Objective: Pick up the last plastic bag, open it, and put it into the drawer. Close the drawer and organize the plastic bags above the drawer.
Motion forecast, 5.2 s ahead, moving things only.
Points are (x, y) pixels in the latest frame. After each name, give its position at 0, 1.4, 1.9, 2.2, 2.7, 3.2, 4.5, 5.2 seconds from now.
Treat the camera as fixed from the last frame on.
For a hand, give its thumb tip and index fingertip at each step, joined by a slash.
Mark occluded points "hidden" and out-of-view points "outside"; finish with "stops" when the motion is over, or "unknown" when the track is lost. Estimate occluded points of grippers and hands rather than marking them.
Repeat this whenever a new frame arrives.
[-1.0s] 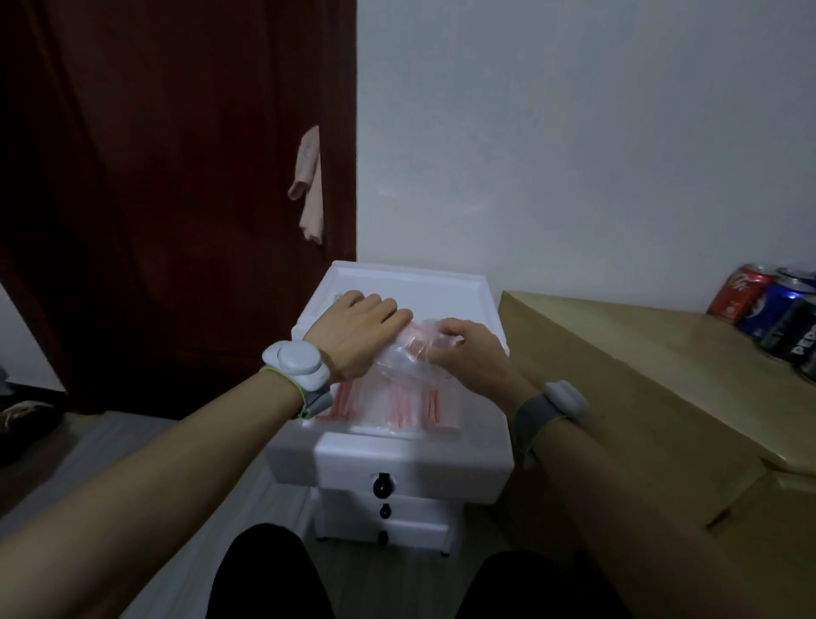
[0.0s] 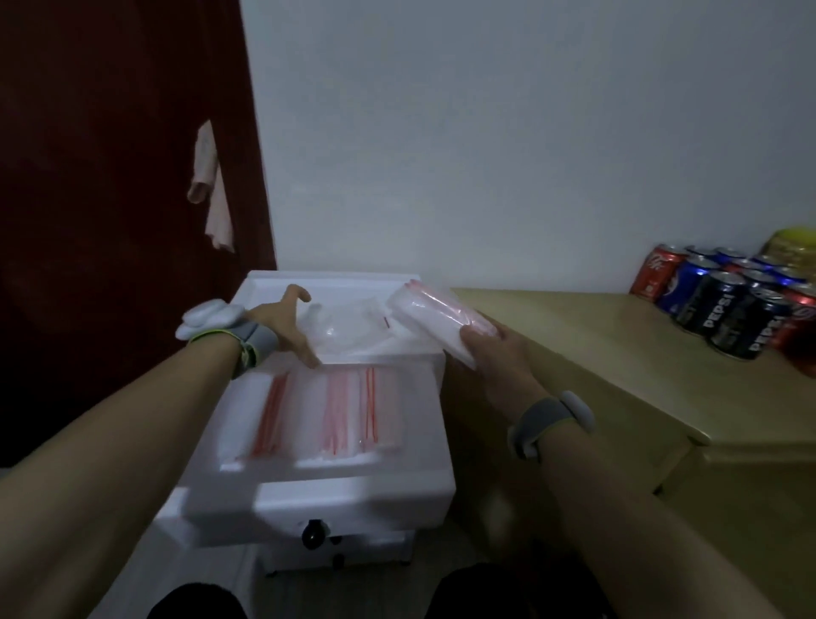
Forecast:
stack of red-striped zip bags: (440, 320) (323, 354) (289, 356) (302, 361) (282, 393) (275, 459) (275, 469) hidden
white plastic drawer with black knob: (312, 498) (312, 498) (312, 498) (312, 498) (312, 498) (312, 498) (312, 498) (314, 467)
left hand: (319, 363)/(304, 301) (299, 318)/(290, 334) (276, 354)/(283, 353) (293, 362)/(297, 363) (263, 389)/(260, 383) (223, 389)/(231, 358) (214, 407)/(231, 367) (244, 373)/(258, 339)
right hand: (457, 328)/(466, 324) (341, 325)/(343, 340) (351, 305)/(341, 338) (358, 297)/(356, 341) (302, 401)/(309, 398) (302, 460)/(315, 449) (302, 465)/(317, 449) (313, 462)/(321, 437)

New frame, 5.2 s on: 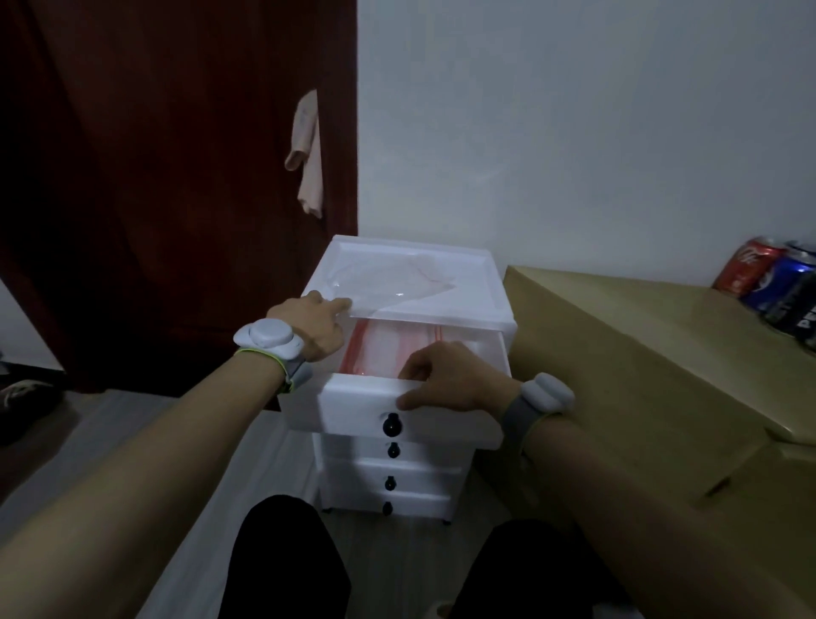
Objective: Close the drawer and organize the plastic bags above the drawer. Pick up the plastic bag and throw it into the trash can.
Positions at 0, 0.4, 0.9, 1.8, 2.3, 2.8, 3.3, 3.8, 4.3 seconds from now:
clear plastic wrapper bag: (389, 279) (389, 279) (389, 279) (374, 275) (466, 295) (631, 381) (693, 538) outside outside
white plastic drawer with black knob: (393, 407) (404, 370) (403, 347) stops
left hand: (338, 319)/(349, 292) (339, 314)/(339, 295) (332, 333)/(338, 296) (323, 337)/(334, 294) (376, 332)/(382, 304) (546, 363)/(556, 335) (702, 451)/(758, 404) (693, 450)/(756, 404) (684, 446)/(756, 402)
right hand: (398, 399)/(402, 380) (408, 356)/(431, 306) (409, 332)/(432, 313) (389, 303)/(391, 292) (485, 319)/(488, 328) (630, 414)/(628, 415) (723, 588)/(722, 592) outside outside

